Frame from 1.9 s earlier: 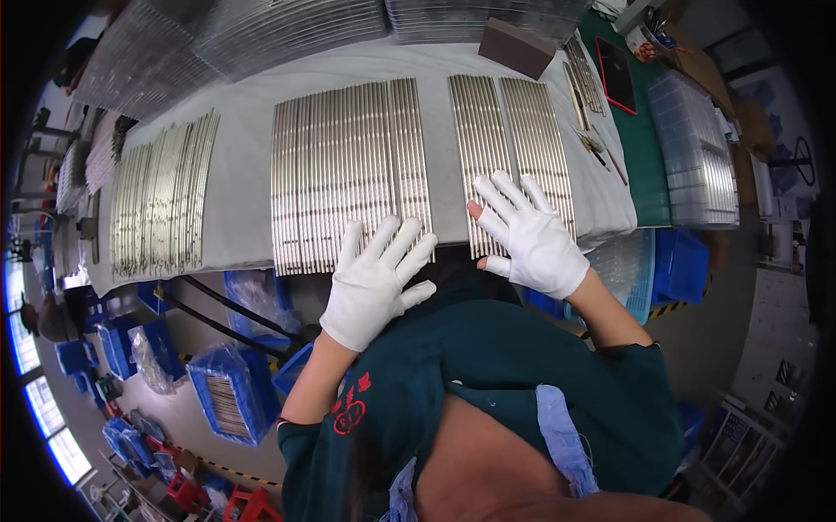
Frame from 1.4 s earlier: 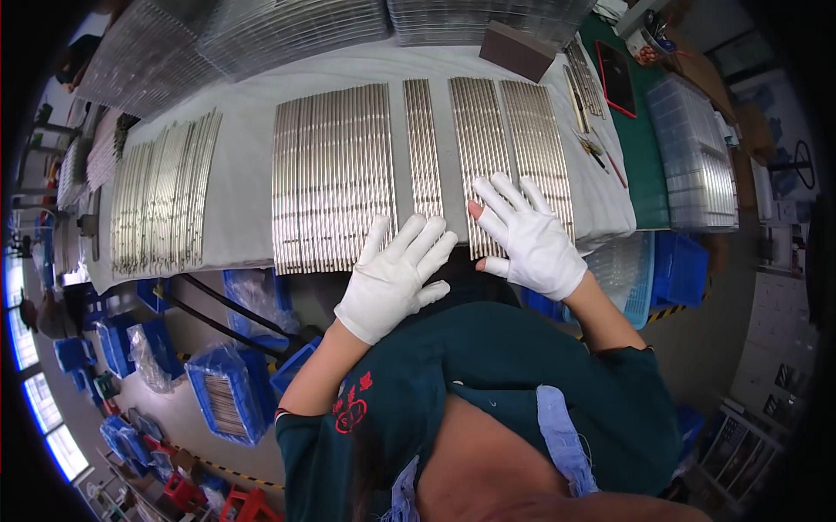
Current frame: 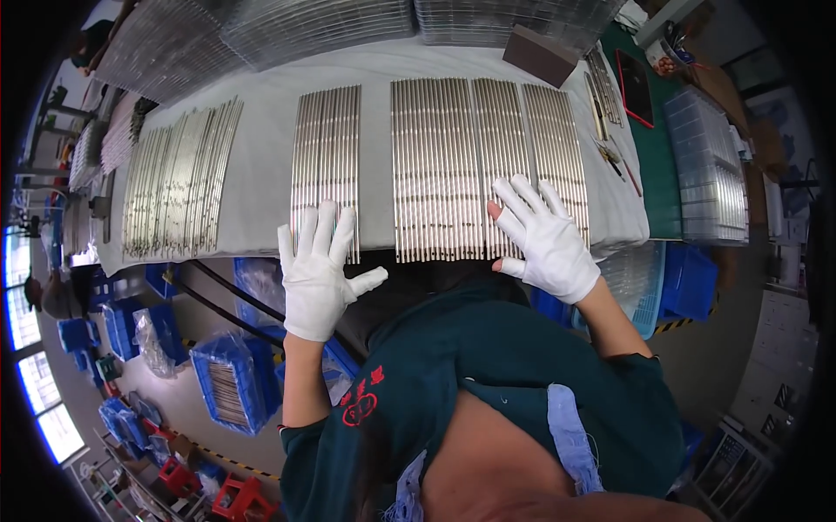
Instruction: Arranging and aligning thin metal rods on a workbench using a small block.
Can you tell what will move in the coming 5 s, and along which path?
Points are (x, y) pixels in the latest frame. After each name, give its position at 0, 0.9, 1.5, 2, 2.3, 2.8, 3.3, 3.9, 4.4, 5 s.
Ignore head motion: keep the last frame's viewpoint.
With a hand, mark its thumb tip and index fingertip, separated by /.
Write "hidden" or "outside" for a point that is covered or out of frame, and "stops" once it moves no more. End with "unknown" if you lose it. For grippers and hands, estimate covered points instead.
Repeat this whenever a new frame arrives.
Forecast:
left hand: (380, 274)/(351, 211) (402, 277)/(364, 209) (402, 270)/(372, 195) (426, 273)/(400, 192) (432, 270)/(417, 195) (439, 277)/(418, 197) (421, 275)/(383, 205) (395, 286)/(368, 233) (379, 280)/(353, 241) (351, 270)/(320, 238)
right hand: (498, 270)/(493, 205) (496, 278)/(492, 204) (488, 272)/(477, 201) (463, 273)/(450, 208) (473, 270)/(464, 205) (476, 255)/(477, 182) (486, 242)/(483, 182) (490, 237)/(490, 179) (556, 86)/(560, 39) (545, 81)/(547, 53)

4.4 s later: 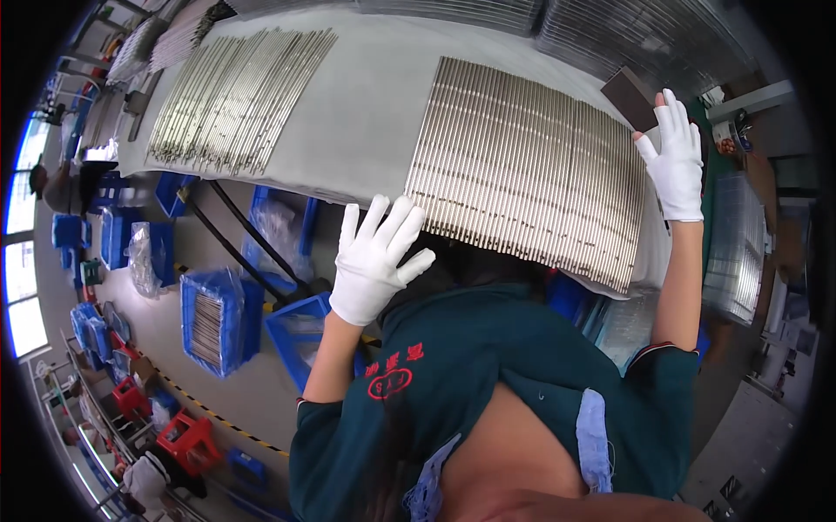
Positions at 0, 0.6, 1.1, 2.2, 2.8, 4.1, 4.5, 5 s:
dark brown sanding block: (630, 99) (622, 109) (600, 96) (499, 146) (463, 134) (474, 111) (475, 96) (509, 106)
pair of thin metal rods: hidden (408, 132) (406, 125) (410, 123) (411, 125) (420, 115) stops
left hand: (425, 256)/(414, 209) (398, 237)/(379, 195) (411, 219)/(423, 190) (427, 233)/(430, 199) (427, 234)/(429, 199) (466, 210)/(449, 195) (464, 196)/(461, 178) (464, 199)/(455, 184)
right hand: (636, 132)/(655, 93) (627, 123)/(635, 99) (605, 122)/(604, 86) (508, 188)/(499, 115) (480, 179)/(441, 131) (508, 143)/(457, 101) (502, 127)/(453, 82) (535, 139)/(493, 92)

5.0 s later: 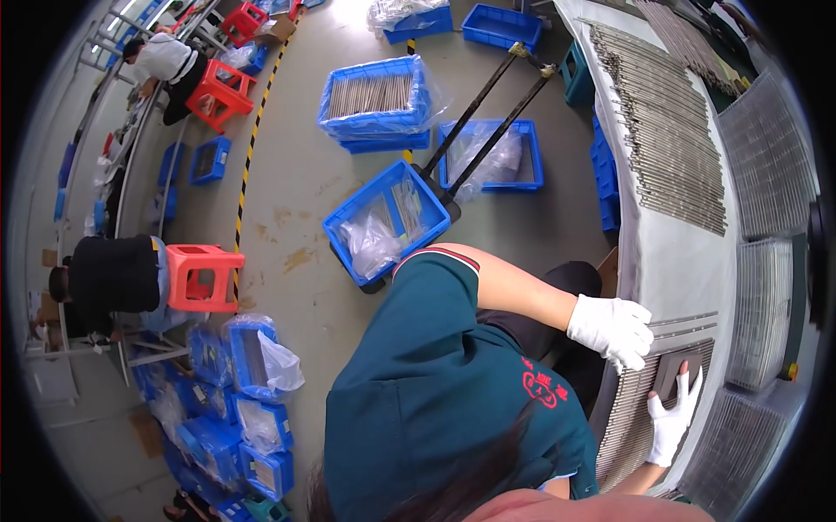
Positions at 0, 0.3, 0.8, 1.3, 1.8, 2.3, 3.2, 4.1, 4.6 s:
dark brown sanding block: (674, 376) (676, 367) (676, 353) (674, 359) (674, 351) (654, 378) (688, 436) (694, 431) (698, 433)
pair of thin metal rods: (682, 325) (682, 324) (681, 322) (683, 324) (682, 322) (676, 317) (666, 310) hidden hidden
left hand: (618, 372)/(632, 365) (618, 372)/(630, 362) (617, 369)/(632, 362) (619, 374)/(629, 361) (619, 372)/(626, 359) (616, 366)/(622, 361) (582, 352)/(639, 305) (588, 353)/(634, 321) (586, 355)/(637, 322)
right hand: (653, 401)/(685, 363) (654, 392)/(688, 352) (652, 381)/(684, 341) (649, 384)/(686, 348) (650, 373)/(688, 337) (631, 398)/(671, 366) (699, 436)/(694, 449) (689, 449)/(701, 446) (694, 455)/(707, 448)

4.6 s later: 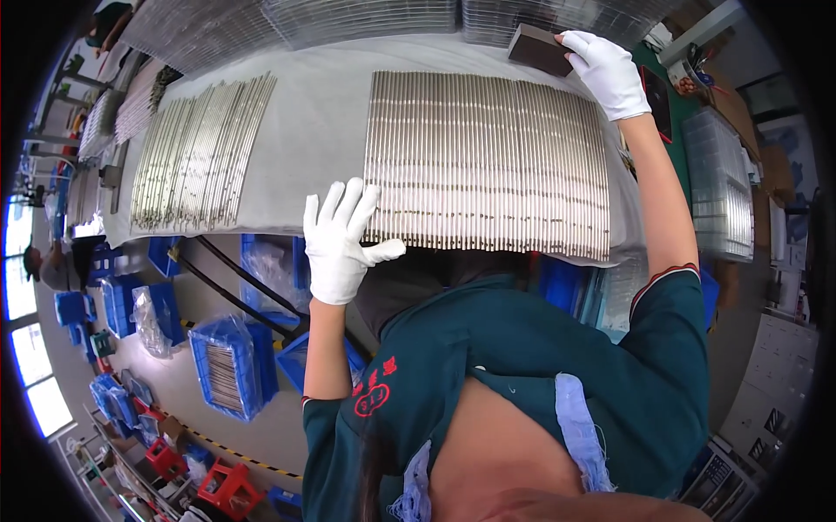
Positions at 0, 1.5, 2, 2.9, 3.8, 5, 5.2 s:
left hand: (405, 249)/(369, 188) (437, 279)/(412, 219) (409, 271)/(386, 218) (436, 289)/(421, 233) (435, 258)/(423, 186) (454, 259)/(447, 186) (452, 258)/(446, 186)
right hand: (568, 51)/(560, 32) (476, 267)/(466, 201) (470, 263)/(459, 202) (469, 272)/(458, 201) (444, 254)/(438, 191) (460, 262)/(462, 188) (458, 256)/(459, 189)

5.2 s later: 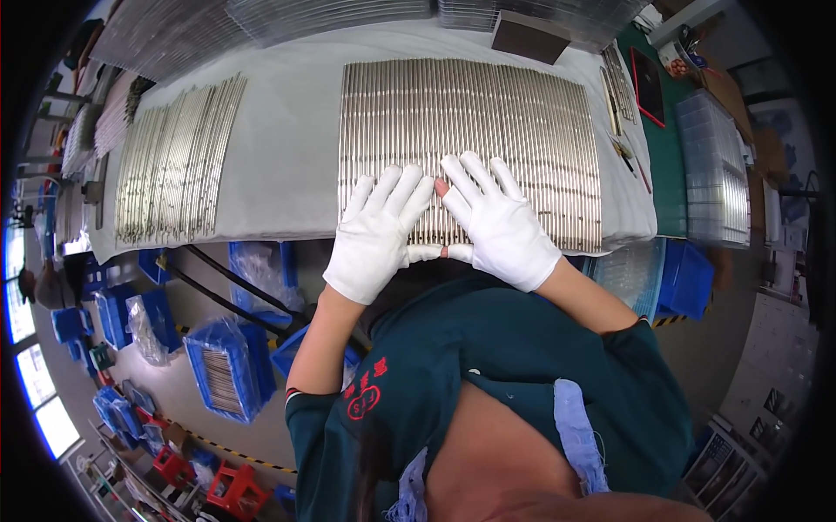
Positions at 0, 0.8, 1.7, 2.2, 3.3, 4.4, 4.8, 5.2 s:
right hand: (444, 252)/(442, 182) (493, 256)/(503, 171) (516, 220)/(527, 149) (539, 201)/(547, 141) (539, 265)/(543, 186) (495, 263)/(499, 186) (491, 259)/(494, 186) (525, 169)/(540, 95)

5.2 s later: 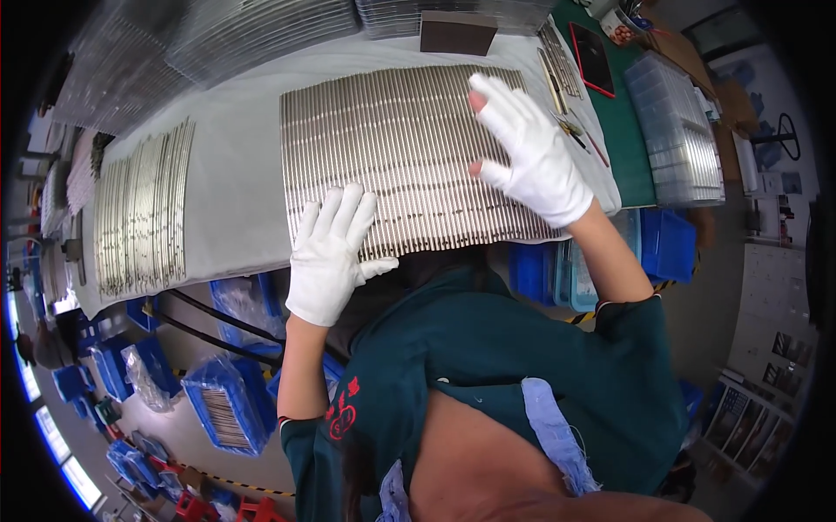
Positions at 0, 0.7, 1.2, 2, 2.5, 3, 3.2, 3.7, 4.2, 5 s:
dark brown sanding block: (457, 33) (460, 31) (480, 76) (484, 78) (486, 98) (477, 116) (489, 113) (500, 55) (484, 35) (488, 35)
left hand: (389, 266)/(368, 194) (453, 270)/(452, 204) (467, 245)/(476, 193) (466, 247)/(478, 201) (490, 257)/(480, 221) (495, 254)/(480, 225) (497, 255)/(480, 223) (487, 252)/(479, 220) (490, 263)/(480, 203) (445, 256)/(419, 203)
right hand: (468, 166)/(470, 88) (482, 48)/(497, 22) (487, 93)/(490, 54) (489, 97)/(503, 55) (503, 116)/(491, 73) (497, 128)/(476, 90) (510, 126)/(491, 89) (518, 70)/(512, 32) (513, 46)/(508, 9) (470, 267)/(452, 200)

